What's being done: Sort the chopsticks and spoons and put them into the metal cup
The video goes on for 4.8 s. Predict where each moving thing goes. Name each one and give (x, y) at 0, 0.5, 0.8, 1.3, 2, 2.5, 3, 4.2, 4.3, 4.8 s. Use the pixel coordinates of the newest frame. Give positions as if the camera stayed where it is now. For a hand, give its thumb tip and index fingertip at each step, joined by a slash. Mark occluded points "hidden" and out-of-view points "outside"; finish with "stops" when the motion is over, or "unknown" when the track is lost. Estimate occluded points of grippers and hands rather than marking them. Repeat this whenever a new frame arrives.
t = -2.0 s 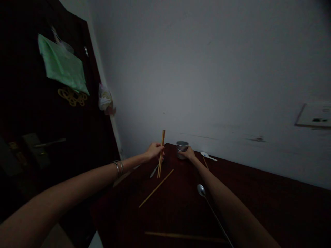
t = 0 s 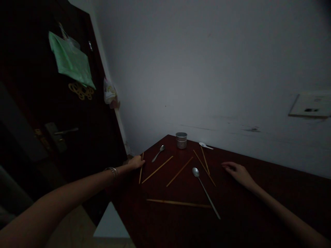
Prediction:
left hand: (144, 161)/(141, 165) (145, 159)/(141, 163) (153, 150)/(148, 154) (201, 159)/(195, 161) (245, 186)/(236, 174) (245, 185)/(236, 173) (244, 185)/(236, 173) (220, 158)/(221, 158) (198, 146)/(198, 147) (166, 157)/(165, 158)
right hand: (226, 169)/(222, 165) (227, 169)/(222, 166) (227, 169)/(222, 166) (235, 174)/(229, 170) (304, 206)/(302, 197) (319, 212)/(315, 206) (330, 217)/(330, 216) (270, 179)/(264, 169) (225, 162)/(219, 158) (181, 164)/(181, 162)

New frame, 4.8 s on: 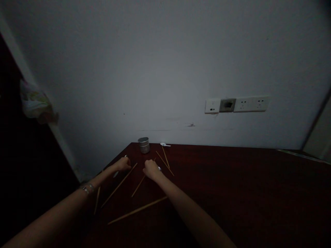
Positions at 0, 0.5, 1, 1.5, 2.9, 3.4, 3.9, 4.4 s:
wooden chopstick: (144, 178) (144, 178) (145, 179) (161, 156) (213, 176) (210, 190) (208, 196) (206, 196)
wooden chopstick: (119, 185) (118, 184) (118, 184) (147, 158) (219, 176) (213, 189) (209, 195) (207, 195)
left hand: (129, 168)/(129, 169) (130, 170)/(128, 173) (129, 171)/(128, 172) (151, 143)/(149, 146) (205, 155)/(203, 157) (204, 161)/(200, 165) (198, 165)/(194, 170) (196, 167)/(194, 171)
right hand: (145, 170)/(145, 168) (146, 171)/(146, 169) (147, 171)/(146, 168) (160, 149)/(161, 142) (204, 164)/(204, 161) (201, 175)/(201, 173) (200, 181)/(200, 177) (200, 181)/(200, 179)

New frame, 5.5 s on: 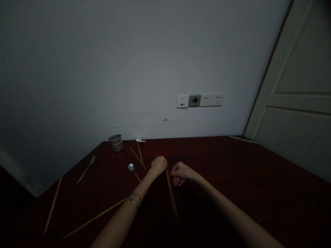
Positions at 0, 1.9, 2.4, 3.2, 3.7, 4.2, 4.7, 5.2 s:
wooden chopstick: (53, 205) (52, 208) (74, 190) (129, 146) (163, 155) (170, 157) (171, 159) (173, 166)
wooden chopstick: (98, 216) (102, 215) (100, 216) (138, 164) (165, 155) (171, 155) (172, 158) (175, 166)
left hand: (166, 159)/(164, 163) (63, 185)/(55, 191) unknown
right hand: (170, 176)/(172, 177) (135, 196)/(131, 193) (133, 198)/(131, 199) (158, 139)/(158, 142) (168, 132)/(166, 136) (169, 132)/(169, 136) (169, 133)/(170, 137) (172, 137)/(173, 141)

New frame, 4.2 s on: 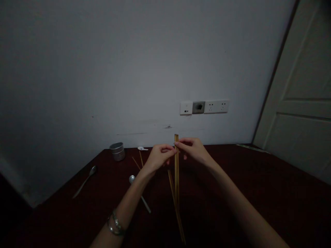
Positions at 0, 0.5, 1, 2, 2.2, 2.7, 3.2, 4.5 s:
wooden chopstick: (176, 172) (177, 175) (180, 183) (183, 201) (181, 201) (182, 203) (182, 203) (182, 207)
wooden chopstick: (178, 172) (179, 175) (182, 183) (185, 202) (184, 202) (186, 203) (185, 204) (185, 208)
left hand: (177, 150)/(177, 153) (178, 152)/(177, 155) (184, 161)/(184, 166) (171, 168)/(168, 174) (169, 172)/(167, 177) (167, 172)/(167, 176) (165, 171)/(166, 176) (161, 161)/(162, 166)
right hand: (175, 143)/(175, 147) (174, 144)/(175, 148) (178, 148)/(179, 152) (176, 171)/(179, 173) (174, 173)/(177, 173) (174, 176)/(177, 176) (174, 176)/(179, 174) (173, 168)/(175, 171)

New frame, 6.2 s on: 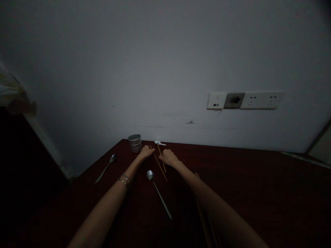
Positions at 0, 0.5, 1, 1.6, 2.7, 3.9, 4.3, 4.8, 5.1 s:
wooden chopstick: (158, 163) (173, 163) (195, 173) (199, 177) (205, 181) (225, 211) (219, 213) stops
wooden chopstick: (161, 158) (181, 158) (203, 173) (204, 177) (209, 182) (230, 213) (222, 214) stops
left hand: (154, 150)/(152, 154) (170, 140)/(167, 146) (191, 148)/(188, 155) (193, 149)/(191, 155) (200, 155)/(198, 159) (195, 154)/(194, 159) (189, 157)/(188, 161) (186, 159)/(187, 164) (186, 159)/(187, 164)
right hand: (160, 157)/(162, 158) (178, 153)/(179, 158) (197, 167)/(198, 172) (197, 168)/(196, 170) (209, 160)/(206, 162) (211, 172)/(216, 177) (206, 179)/(211, 184) stops

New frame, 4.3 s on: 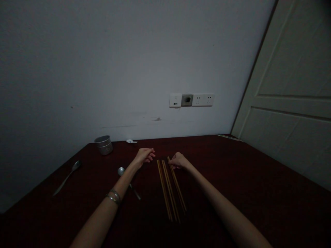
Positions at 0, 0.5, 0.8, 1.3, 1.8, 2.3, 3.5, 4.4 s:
long metal spoon with round bowl: (129, 184) (129, 184) (129, 184) (129, 184) (129, 184) (129, 184) (130, 187) (151, 150)
left hand: (155, 149)/(155, 152) (153, 151)/(154, 155) (153, 151)/(154, 155) (153, 151)/(154, 155) (153, 152)/(154, 156) (148, 141)/(150, 144) (123, 180)/(124, 183) (152, 157)/(152, 158)
right hand: (169, 163)/(172, 166) (168, 166)/(173, 167) (168, 165)/(173, 166) (170, 165)/(173, 164) (169, 165)/(172, 167) (166, 158)/(168, 161) (163, 158)/(164, 162) (162, 145)/(161, 143)

